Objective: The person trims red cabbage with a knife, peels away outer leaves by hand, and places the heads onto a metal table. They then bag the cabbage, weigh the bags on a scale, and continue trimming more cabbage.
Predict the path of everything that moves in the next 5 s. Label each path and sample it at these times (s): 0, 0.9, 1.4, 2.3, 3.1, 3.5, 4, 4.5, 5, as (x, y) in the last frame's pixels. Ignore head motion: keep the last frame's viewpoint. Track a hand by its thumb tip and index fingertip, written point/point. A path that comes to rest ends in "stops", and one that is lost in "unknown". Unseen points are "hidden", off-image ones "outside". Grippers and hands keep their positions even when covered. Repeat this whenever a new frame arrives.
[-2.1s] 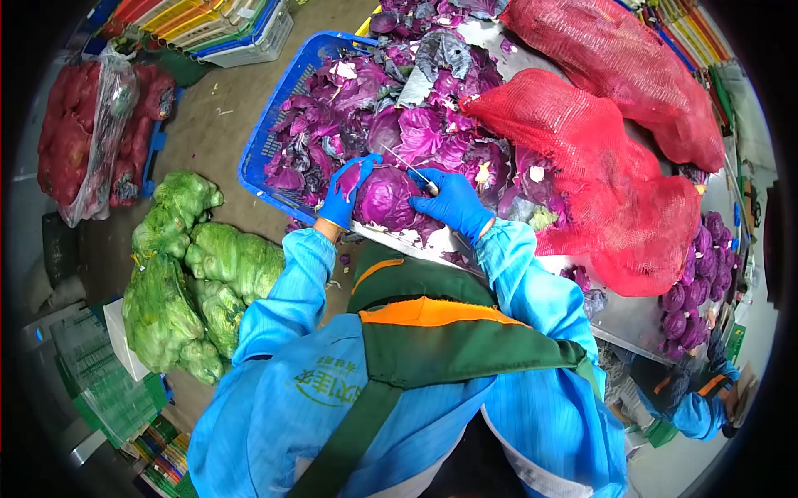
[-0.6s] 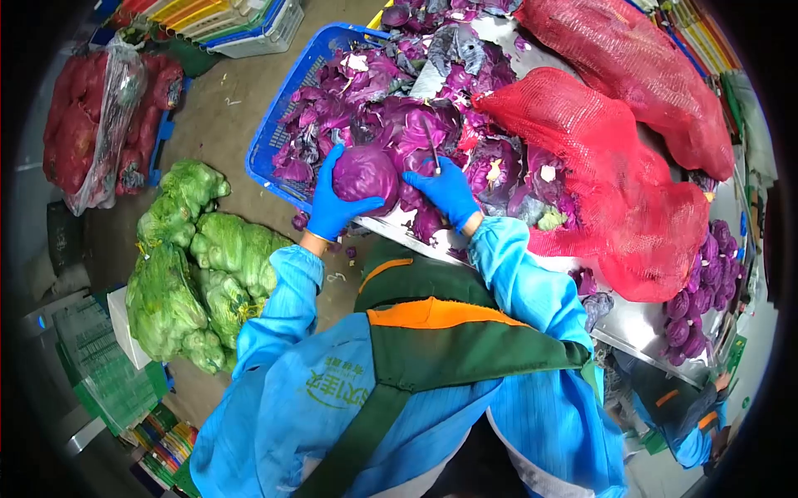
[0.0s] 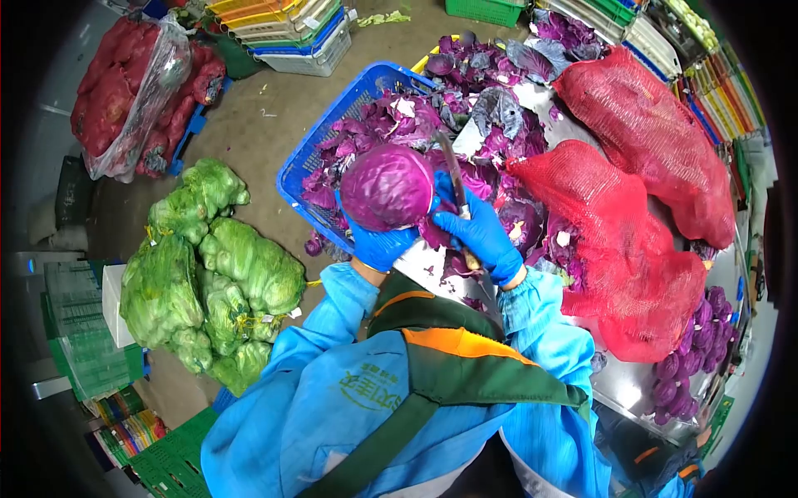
curved knife: (456, 187) (511, 179) (451, 210) (498, 205) (499, 243) (517, 220) (520, 287) (568, 214) (506, 217)
large red cabbage: (387, 188) (400, 156) (447, 191) (469, 229) (460, 260) (450, 278) (454, 282) (466, 279) (472, 216)
left hand: (367, 202)/(380, 172) (335, 160)/(393, 144) (406, 173)/(449, 182) (434, 203)/(467, 207) (426, 218)/(460, 229) (420, 253)/(464, 243) (418, 256)/(456, 245) (428, 287)/(485, 236) (475, 243)/(453, 180)
right hand: (434, 218)/(440, 182) (502, 214)/(510, 185) (478, 237)/(484, 180) (491, 249)/(500, 198) (485, 264)/(488, 226) (502, 260)/(516, 212) (500, 300)/(496, 249) (546, 239)/(538, 222) (485, 244)/(509, 217)

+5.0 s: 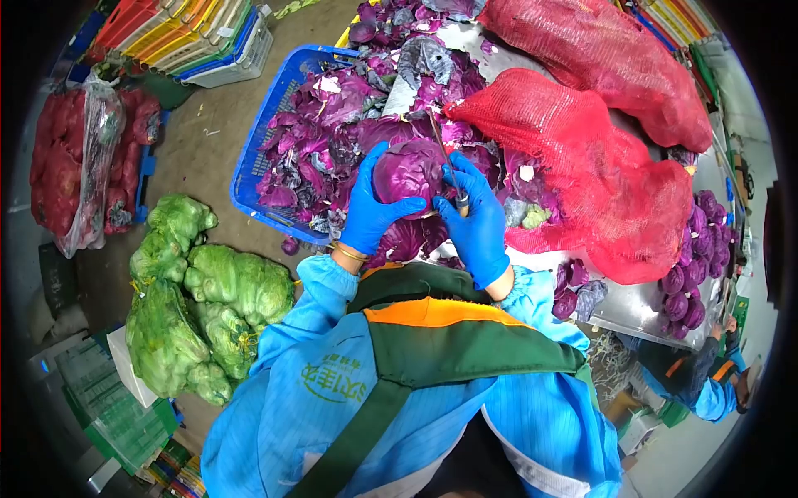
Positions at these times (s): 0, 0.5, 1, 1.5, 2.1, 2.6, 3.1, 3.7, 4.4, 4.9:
curved knife: (449, 168) (487, 186) (493, 150) (506, 177) (553, 177) (632, 274) (642, 317) (632, 308) (654, 316) (655, 304)
large red cabbage: (411, 177) (389, 157) (406, 155) (450, 164) (512, 212) (593, 295) (627, 299) (630, 298) (640, 286) (624, 303)
left hand: (423, 205)/(384, 145) (390, 179)/(358, 134) (393, 193)/(376, 118) (441, 219)/(440, 112) (485, 257)/(528, 166) (560, 327)/(612, 235) (608, 343)/(640, 243) (609, 336)/(637, 248) (620, 311)/(657, 246) (619, 327)/(649, 246)
right hand: (435, 202)/(451, 167) (460, 225)/(471, 219) (446, 192)/(461, 155) (503, 196)/(506, 173) (543, 213)/(548, 183) (628, 268)/(630, 260) (631, 319)/(636, 296) (635, 293)/(625, 296) (651, 310)/(644, 308) (657, 300)/(647, 288)

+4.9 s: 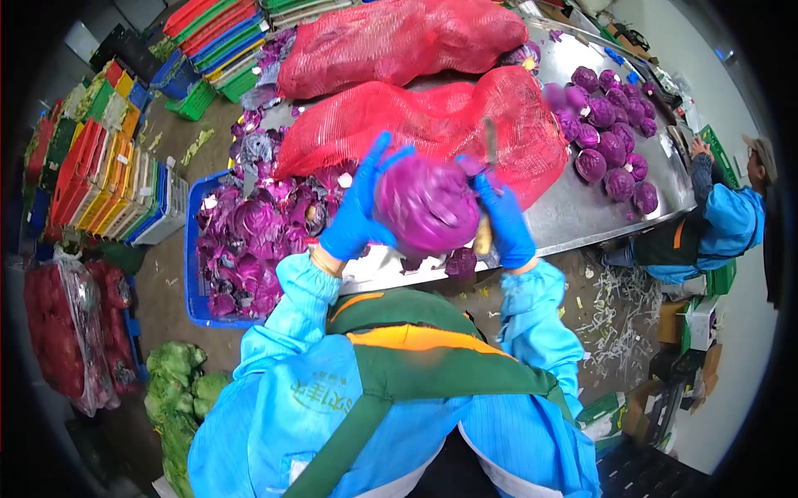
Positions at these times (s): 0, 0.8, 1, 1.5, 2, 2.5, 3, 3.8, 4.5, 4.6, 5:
curved knife: (489, 181) (392, 211) (404, 211) (480, 163) (484, 186) (462, 181) (488, 192) (475, 199) (511, 246) (504, 276) (512, 290)
large red cabbage: (426, 205) (387, 202) (394, 207) (416, 240) (413, 263) (421, 205) (433, 202) (427, 222) (482, 230) (480, 241) (466, 248)
left hand: (419, 227)/(393, 141) (372, 213)/(367, 187) (388, 213)/(383, 185) (403, 278)/(404, 196) (393, 297)/(410, 218) (390, 194)/(402, 181) (419, 193)/(406, 165) (404, 230)/(419, 173) (443, 221)/(458, 195) (433, 225)/(437, 200) (292, 248)/(269, 222)
right hand: (479, 175)/(465, 176) (424, 231)/(418, 177) (427, 234)/(423, 181) (471, 186)/(490, 157) (472, 221)/(464, 213) (439, 216)/(465, 176) (462, 226)/(475, 209) (468, 234)/(468, 211) (513, 241)/(496, 242) (512, 243)/(493, 260) (521, 259)/(514, 290)

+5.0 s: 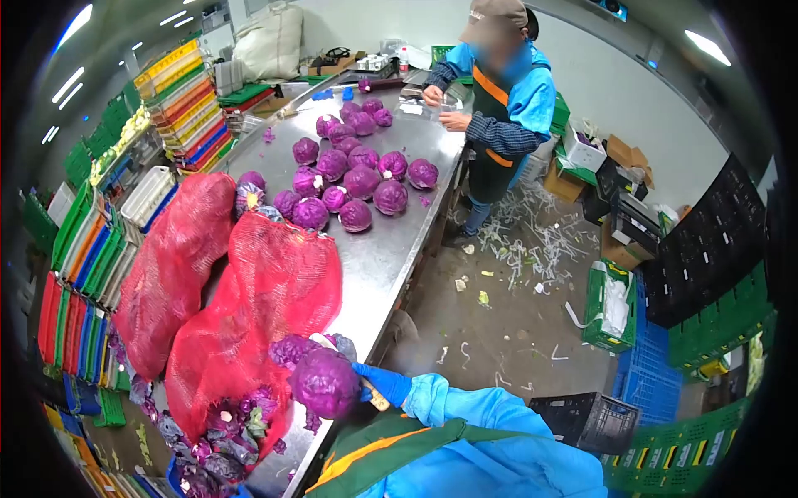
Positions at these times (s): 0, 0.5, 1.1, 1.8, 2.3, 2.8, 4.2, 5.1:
curved knife: (367, 386) (328, 342) (333, 318) (386, 252) hidden hidden hidden hidden
large red cabbage: (325, 382) (303, 370) (329, 339) (319, 301) (381, 237) (406, 154) (410, 124) (410, 124)
trimmed red cabbage: (311, 214) (311, 214) (311, 214) (311, 214) (311, 214) (311, 214) (350, 186) (379, 164)
left hand: (249, 476)/(219, 473) (307, 383)/(300, 360) (294, 338)/(324, 318) (290, 279)/(320, 264) (364, 195)/(369, 199) (413, 132)/(382, 120) (344, 180)/(337, 189) (359, 228)/(326, 229)
right hand: (349, 362)/(368, 384) (325, 353)/(308, 331) (361, 325)/(336, 286) (388, 252)/(378, 244) (432, 252)/(426, 248) (432, 238)/(426, 237) (425, 169)/(419, 165) (439, 150)/(434, 149)

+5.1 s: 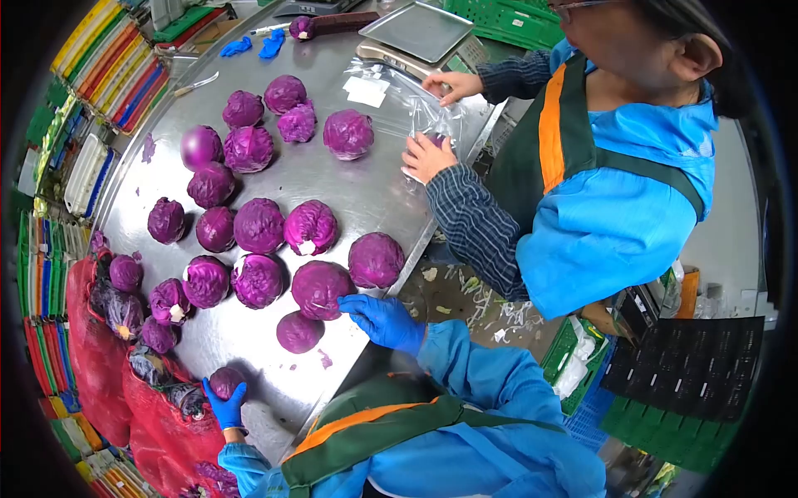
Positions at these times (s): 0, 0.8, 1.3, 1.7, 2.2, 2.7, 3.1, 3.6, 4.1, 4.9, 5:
curved knife: hidden hidden (403, 252) (478, 284) (350, 319) (343, 340) (348, 323) (354, 300) (353, 314) (362, 268) (360, 269)
small dark red cabbage: (227, 383) (270, 334) stops
small red cabbage: (299, 331) (313, 343) stops
left hand: (239, 385)/(205, 375) (245, 345)/(242, 335) (166, 325)/(157, 331) (147, 313)/(153, 304) (143, 306)/(152, 304) (150, 264)/(158, 267) (156, 270)/(170, 272) (154, 277)/(167, 279) stops
right hand: (351, 315)/(343, 304) (319, 365)/(310, 360) (387, 252)/(380, 244) (459, 277)/(438, 269) (352, 323)/(350, 308) (349, 348)/(347, 341) (352, 338)/(351, 333) (355, 306)/(355, 299) (349, 320)/(349, 312) (366, 279)/(368, 273) (363, 279)/(367, 273)

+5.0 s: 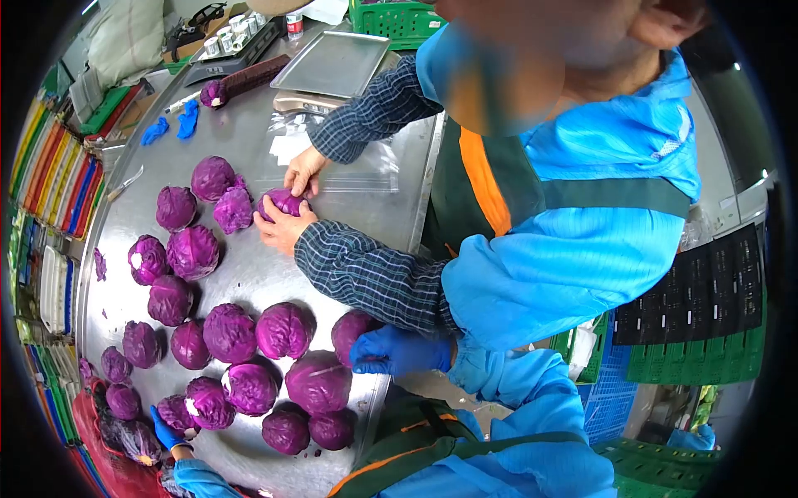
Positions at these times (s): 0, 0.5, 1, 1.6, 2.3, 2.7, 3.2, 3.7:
curved knife: (349, 365) (279, 394) (351, 379) (348, 444) outside outside outside outside
red cabbage with white stem: (177, 415) (177, 416) (181, 419) (197, 436) stops
left hand: (151, 403)/(163, 398) (150, 407)/(161, 404) (156, 411)/(172, 402) (310, 495)/(293, 494) outside outside outside outside
right hand: (356, 376)/(357, 364) (287, 404)/(284, 389) (348, 392)/(345, 382) (363, 454)/(360, 444) outside outside outside outside

